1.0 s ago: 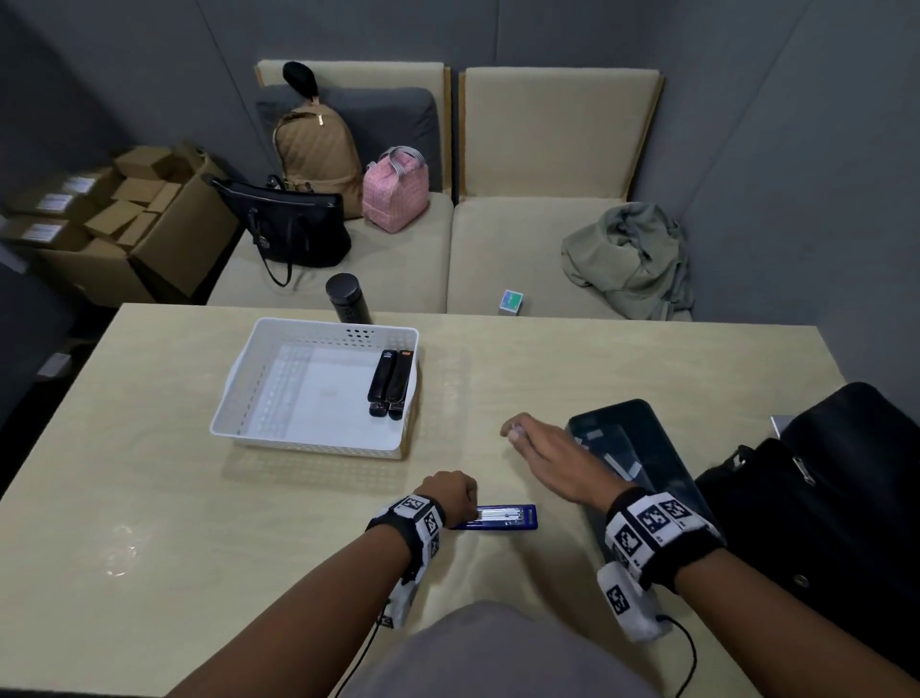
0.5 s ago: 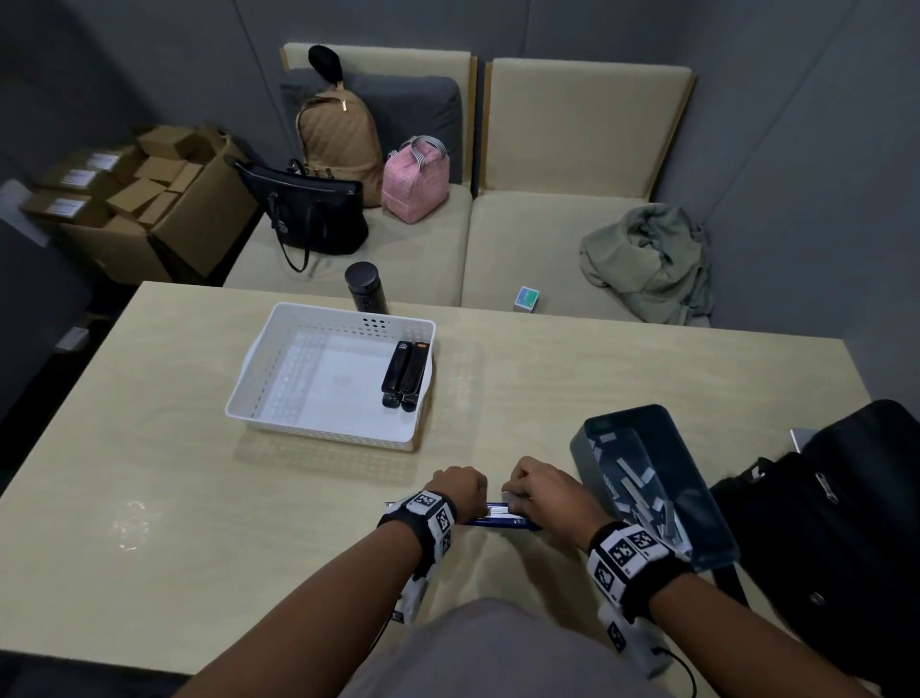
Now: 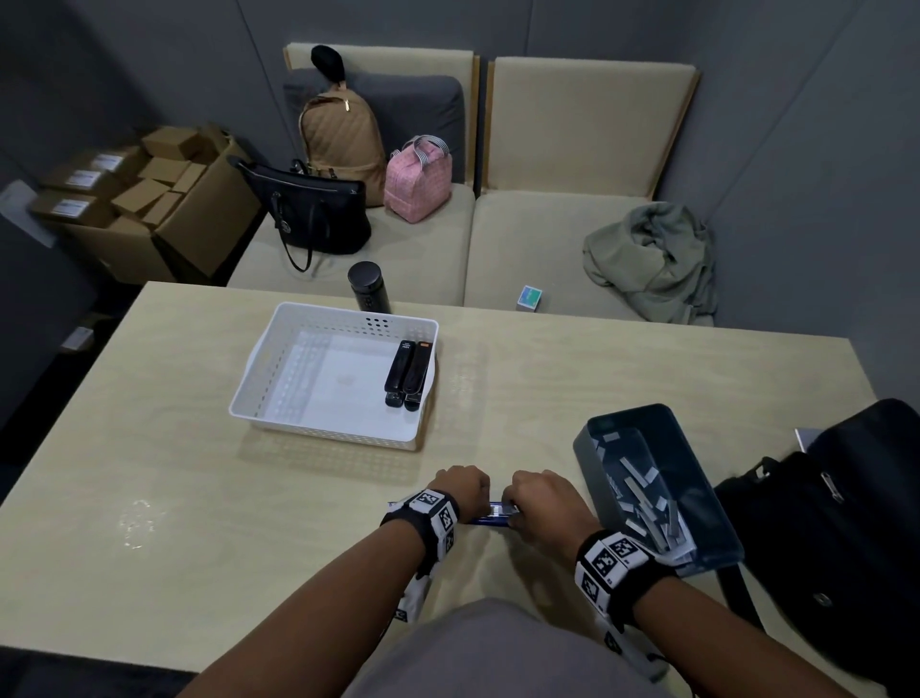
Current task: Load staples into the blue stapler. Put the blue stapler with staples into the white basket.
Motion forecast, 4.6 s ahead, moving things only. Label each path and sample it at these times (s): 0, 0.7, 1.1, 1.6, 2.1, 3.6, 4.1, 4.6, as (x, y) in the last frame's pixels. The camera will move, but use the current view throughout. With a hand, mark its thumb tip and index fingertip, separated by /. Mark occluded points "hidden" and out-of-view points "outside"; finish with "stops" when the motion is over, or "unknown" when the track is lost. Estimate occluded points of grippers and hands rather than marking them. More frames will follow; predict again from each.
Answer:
blue stapler: (492, 514) (491, 514) (490, 513) (490, 514) (481, 513) (436, 412) (337, 370) (382, 372)
left hand: (480, 500)/(480, 502) (482, 500)/(480, 501) (482, 499)/(480, 502) (483, 502)/(479, 502) (428, 528)/(434, 499) (432, 395)/(426, 372) (345, 350)/(354, 354) (388, 351)/(385, 356)
right hand: (514, 507)/(512, 501) (510, 510)/(510, 500) (512, 511)/(511, 501) (518, 513)/(515, 502) (518, 516)/(516, 503) (423, 427)/(417, 409) (401, 425)/(393, 388) (445, 427)/(436, 403)

